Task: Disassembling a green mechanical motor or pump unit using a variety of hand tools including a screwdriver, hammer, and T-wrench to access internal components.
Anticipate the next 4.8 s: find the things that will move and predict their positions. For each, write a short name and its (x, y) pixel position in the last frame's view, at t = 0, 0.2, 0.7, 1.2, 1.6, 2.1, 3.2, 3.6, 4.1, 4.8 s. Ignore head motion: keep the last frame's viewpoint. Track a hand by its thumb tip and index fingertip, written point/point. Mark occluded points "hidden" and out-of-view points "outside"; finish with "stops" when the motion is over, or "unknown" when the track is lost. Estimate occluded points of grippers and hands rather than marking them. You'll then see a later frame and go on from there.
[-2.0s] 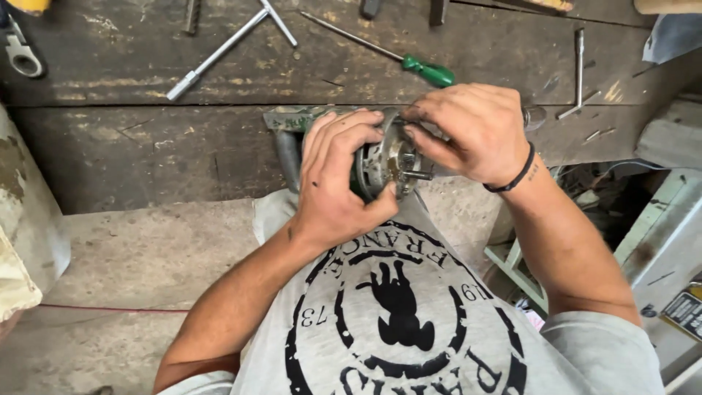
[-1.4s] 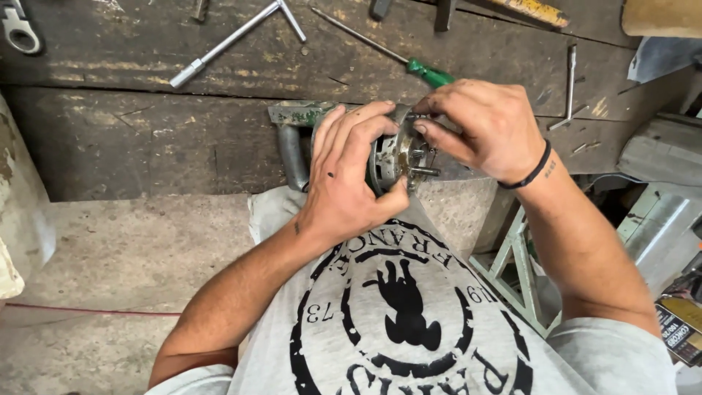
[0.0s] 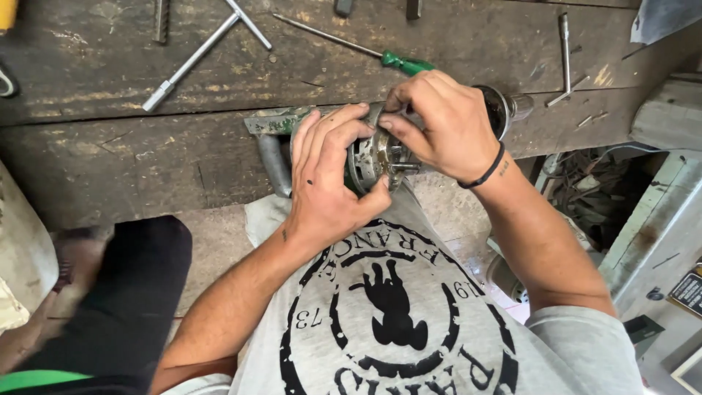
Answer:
green motor unit with round metal end plate: (365, 154) (365, 154) (363, 155) (363, 154) (364, 152) (357, 165) (263, 219) (249, 227) (233, 241) (216, 263)
steel T-handle wrench: (566, 57) (566, 57) (566, 57) (566, 57) (566, 57) (566, 57) (566, 57) (552, 58) (557, 64) (491, 143)
left hand: (380, 177)/(366, 131) (378, 177)/(364, 131) (374, 176)/(364, 136) (374, 180)/(361, 140) (380, 177)/(365, 142) (367, 190)/(349, 154) (246, 268)/(211, 168) (235, 271)/(203, 181) (223, 277)/(182, 200) (180, 281)/(185, 176)
right hand: (382, 119)/(400, 108) (384, 122)/(404, 110) (402, 130)/(401, 113) (412, 124)/(399, 124) (388, 122)/(398, 117) (390, 101)/(416, 122) (562, 78)/(582, 71) (540, 84)/(565, 68) (542, 84)/(572, 72) (485, 96)/(477, 86)

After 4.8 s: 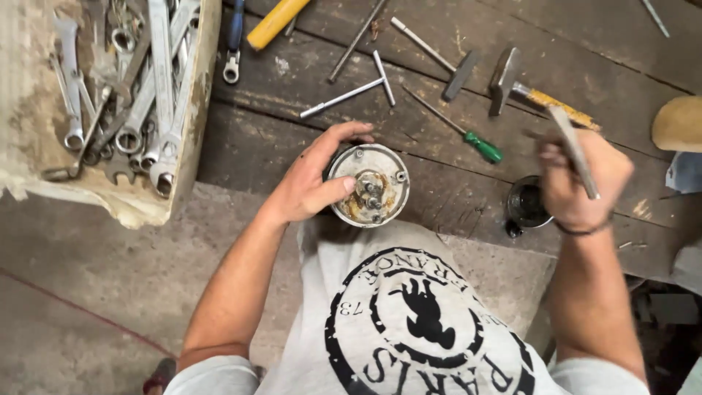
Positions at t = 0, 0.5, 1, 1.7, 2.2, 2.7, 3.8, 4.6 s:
green motor unit with round metal end plate: (366, 183) (349, 179) (367, 177) (373, 182) (375, 179) stops
steel T-handle wrench: (568, 150) (400, 102) (400, 84) (421, 103) (421, 84) (431, 86) (442, 87) (439, 82)
left hand: (352, 177)/(368, 127) (337, 125)/(375, 129) (380, 155)/(398, 139) (376, 147)/(388, 152) (379, 146)/(398, 140) (376, 148)/(394, 147) (394, 152)/(403, 149) (395, 168)/(398, 123)
right hand: (557, 146)/(551, 140) (416, 140)/(397, 128) (387, 152)/(400, 130) (384, 156)/(363, 125) (400, 150)/(381, 133) (402, 146)/(384, 133) (417, 153)/(390, 113) (398, 147)/(412, 131)

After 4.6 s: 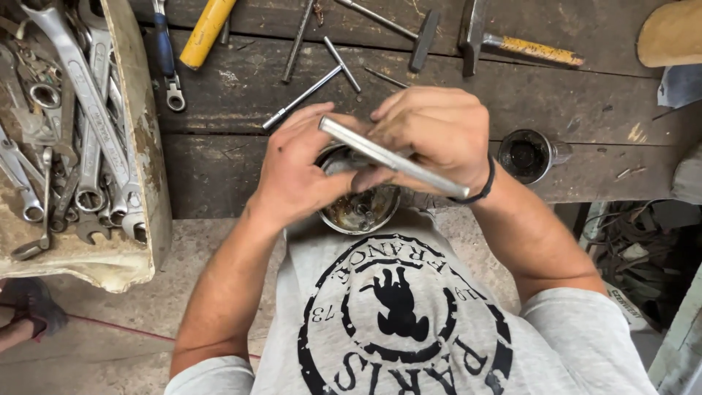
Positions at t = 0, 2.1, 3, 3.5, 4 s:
green motor unit with round metal end plate: (359, 200) (369, 204) stops
steel T-handle wrench: (387, 157) hidden hidden (434, 178) hidden
left hand: (372, 182)/(364, 131) (364, 170)/(388, 157) (363, 181)/(388, 155) (357, 186)/(401, 148) (359, 188)/(396, 159)

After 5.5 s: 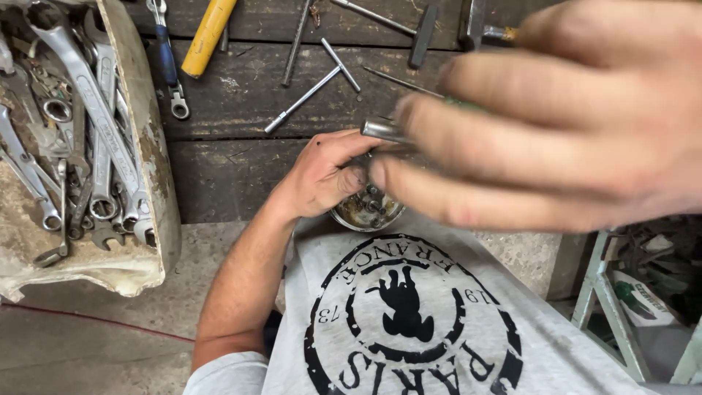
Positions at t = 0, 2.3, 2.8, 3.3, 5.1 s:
green motor unit with round metal end plate: (366, 197) (379, 192) stops
left hand: (359, 179)/(395, 141) (368, 176)/(402, 150) (373, 177)/(401, 148) (376, 178)/(413, 149) (372, 179)/(407, 155)

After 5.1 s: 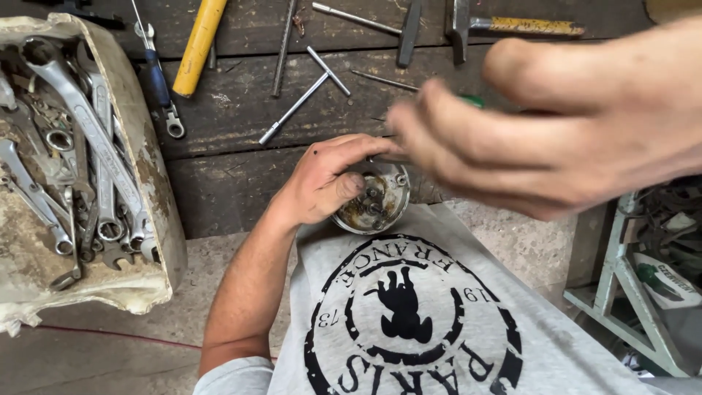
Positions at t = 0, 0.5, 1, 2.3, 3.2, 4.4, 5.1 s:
steel T-handle wrench: hidden hidden hidden (417, 148) (421, 152) (425, 167) (429, 147)
left hand: (355, 183)/(394, 154) (359, 183)/(393, 147) (361, 178)/(399, 147) (374, 178)/(400, 149) (376, 177)/(403, 149) (378, 176)/(404, 154) (387, 170)/(407, 146)

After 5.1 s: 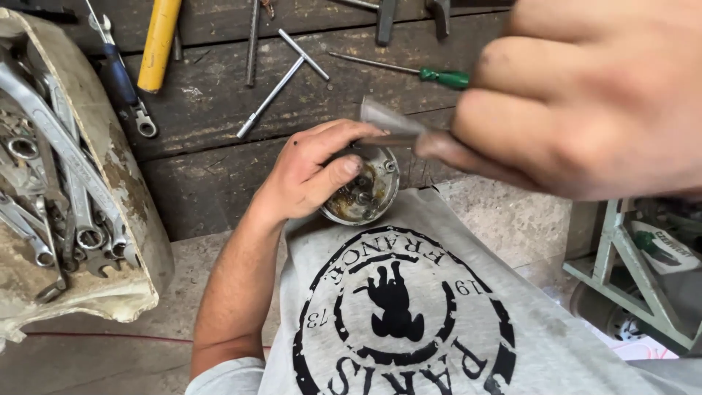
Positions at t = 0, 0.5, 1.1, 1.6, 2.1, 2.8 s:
green motor unit with round metal end plate: (359, 185) (360, 182) (363, 182) (375, 175) (397, 160) (339, 177)
steel T-handle wrench: (397, 136) (417, 136) (415, 135) (438, 139) (480, 110) (413, 128)
left hand: (358, 163)/(382, 135) (364, 154)/(379, 140) (365, 149)/(369, 136) (369, 144)/(387, 118) (381, 150)/(385, 121) (308, 174)/(303, 139)
right hand: (424, 143)/(497, 125) (419, 162)/(392, 161) (386, 164)/(380, 119) (415, 151)/(404, 126) (462, 100)/(455, 99) (485, 151)/(478, 140)

